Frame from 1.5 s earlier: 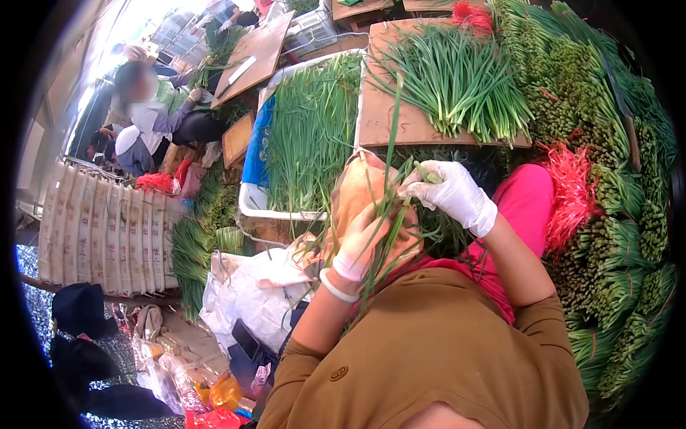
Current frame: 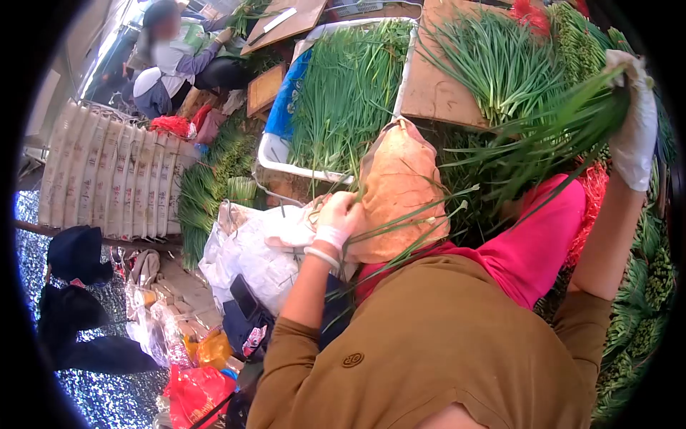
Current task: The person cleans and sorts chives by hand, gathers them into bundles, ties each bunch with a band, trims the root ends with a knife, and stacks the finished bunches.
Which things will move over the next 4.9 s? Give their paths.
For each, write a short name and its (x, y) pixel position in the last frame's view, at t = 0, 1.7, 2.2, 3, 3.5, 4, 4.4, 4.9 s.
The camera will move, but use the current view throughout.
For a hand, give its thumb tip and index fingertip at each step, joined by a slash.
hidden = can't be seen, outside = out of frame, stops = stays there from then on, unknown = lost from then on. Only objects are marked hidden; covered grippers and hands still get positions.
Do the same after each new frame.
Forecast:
large bunch of chives: (495, 66) (495, 66) (495, 66) (514, 79) (511, 77) (475, 78) (474, 82) (481, 81)
handful of chives: (563, 127) hidden (514, 64) hidden hidden hidden hidden hidden

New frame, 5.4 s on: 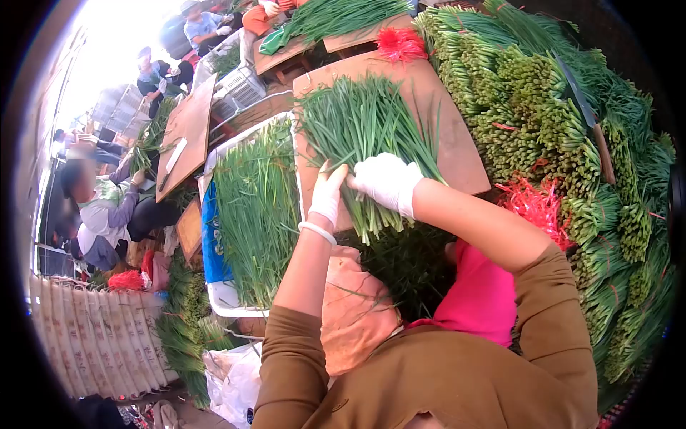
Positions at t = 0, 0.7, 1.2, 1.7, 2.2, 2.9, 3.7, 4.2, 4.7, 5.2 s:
large bunch of chives: (370, 145) (372, 152) (380, 153) stops
left hand: (340, 165)/(330, 157) (364, 161)/(335, 149) (380, 175)/(347, 139) (415, 329)/(416, 318) (384, 237)/(384, 230) (389, 235)/(383, 227) (378, 200)/(385, 183) (425, 309)/(420, 300) (487, 255)/(485, 240) (522, 252)/(522, 237)
right hand: (366, 184)/(359, 180) (412, 226)/(418, 220) (462, 196)/(461, 184) (526, 249)/(526, 218) (519, 225)/(518, 203) (410, 209)/(404, 203) (457, 271)/(453, 261) (445, 324)/(441, 310) (536, 242)/(529, 224) (537, 238)/(532, 230)

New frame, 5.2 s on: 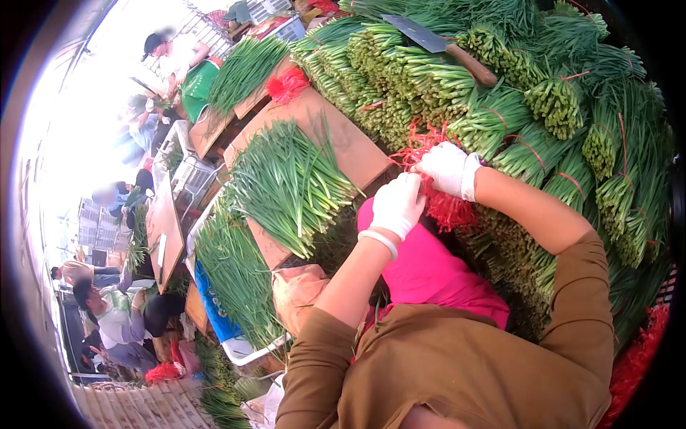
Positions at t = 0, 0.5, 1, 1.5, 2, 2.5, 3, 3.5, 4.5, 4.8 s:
red tie band: (422, 180) (384, 241) (314, 262) (302, 195) (303, 179) (304, 243) (336, 247) hidden hidden (351, 153)
left hand: (424, 198)/(416, 185) (341, 285)/(338, 281) (289, 282)/(289, 276) (272, 227)/(271, 226) (289, 219)/(289, 218) (283, 259)/(284, 254) (335, 255)/(334, 249) (312, 256)/(310, 256) (280, 236)/(278, 238) (281, 199)/(276, 188)
right hand: (433, 178)/(426, 174) (434, 184)/(418, 173) (329, 256)/(326, 258) (333, 162)/(339, 164) (333, 177)/(338, 177) (352, 158)/(357, 166) (357, 172)/(363, 169) (355, 173)/(361, 171) (348, 159)/(354, 157) (308, 125)/(313, 123)

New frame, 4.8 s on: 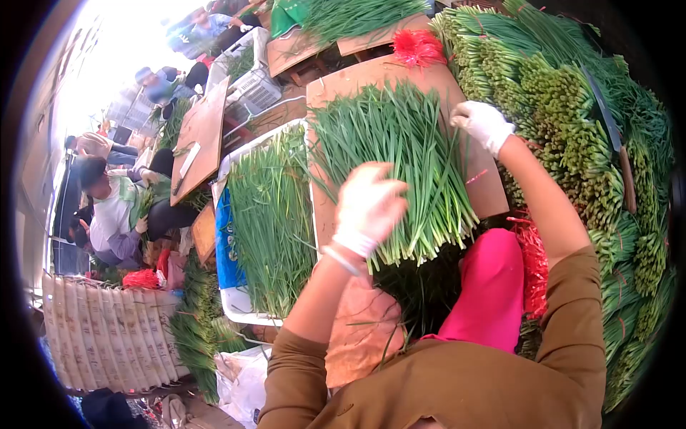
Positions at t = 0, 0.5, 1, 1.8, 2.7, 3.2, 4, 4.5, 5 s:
large bunch of chives: (397, 166) (378, 161) (390, 162) (396, 165) (396, 165) (397, 171) (389, 180) stops
yellowed chive leaf: hidden hidden (397, 50) (427, 76) (671, 222) hidden hidden hidden hidden
left hand: (394, 205)/(395, 187) (444, 225)/(447, 194) (396, 213)/(401, 184) (438, 207)/(433, 177) (439, 218)/(452, 204) (421, 217)/(414, 183) (341, 234)/(334, 218) (334, 251)/(335, 244) (349, 235)/(342, 223)
right hand: (455, 122)/(458, 122) (374, 97)/(380, 94) (384, 47)/(386, 43) (408, 27)/(401, 42) unknown

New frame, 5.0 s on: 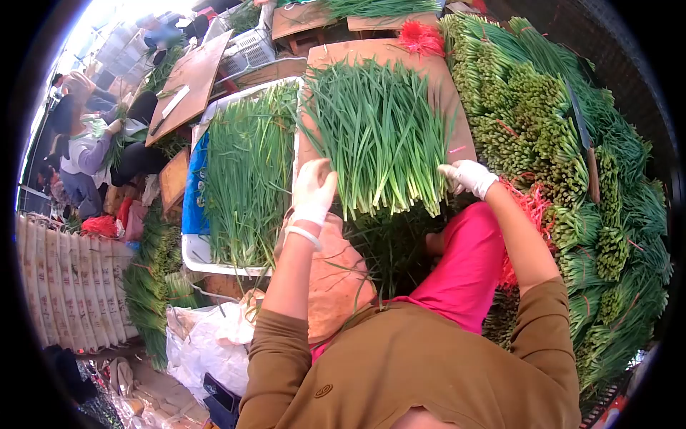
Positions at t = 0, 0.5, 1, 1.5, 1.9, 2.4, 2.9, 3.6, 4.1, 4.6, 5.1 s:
large bunch of chives: (381, 134) (377, 135) (366, 135) (368, 133) (370, 138) (373, 135) (370, 130) (372, 136) stops
red tie band: (458, 150) (458, 150) (458, 150) (458, 150) (458, 150) (458, 150) (449, 146) (436, 140) (430, 140) (428, 142) (425, 145)
small bunch of chives: hidden (441, 134) (436, 117) (434, 83) (433, 95) stops
left hand: (337, 175)/(330, 163) (422, 193)/(422, 180) (418, 195)/(418, 179) (419, 193)/(420, 176) (419, 190)/(419, 176) (420, 185)/(423, 175) (435, 183)/(435, 178) (436, 144)/(430, 144) (344, 153)/(342, 146) (328, 177)/(325, 177) (334, 173)/(328, 172)
right hand: (441, 168)/(452, 177) (436, 169)/(437, 172) (451, 144)/(450, 151) (457, 120)/(463, 113) (461, 177)/(457, 171) (447, 211)/(450, 220) (460, 148)/(460, 147) (442, 149)/(439, 146) (428, 150)/(429, 150) stops

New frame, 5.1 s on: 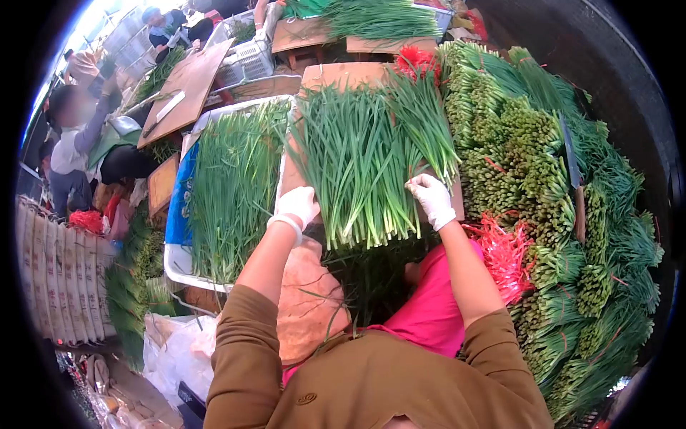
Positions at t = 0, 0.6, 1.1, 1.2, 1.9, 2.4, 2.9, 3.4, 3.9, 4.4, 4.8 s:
large bunch of chives: (359, 163) (359, 163) (359, 163) (359, 163) (359, 163) (359, 163) (352, 172) (342, 170) stops
red tie band: (409, 178) (406, 171) (404, 171) (405, 171) (403, 170) (404, 173) (351, 194) (316, 202) (305, 201) stops
left hand: (316, 201)/(311, 199) (326, 185)/(325, 184) (309, 201)/(306, 199) (311, 201)/(307, 199) (322, 197)/(312, 196) (317, 197)/(312, 188) (327, 195)/(326, 184) (320, 199)/(315, 189) (308, 202)/(302, 190) (312, 206)/(305, 192) (307, 204)/(303, 196)
right hand: (408, 185)/(411, 187) (408, 184)/(409, 185) (406, 185)/(408, 186) (406, 185)/(408, 186) (408, 186)/(409, 187) (407, 184)/(409, 185) (364, 198)/(368, 194) (325, 201)/(324, 196) (315, 198)/(318, 198) stops

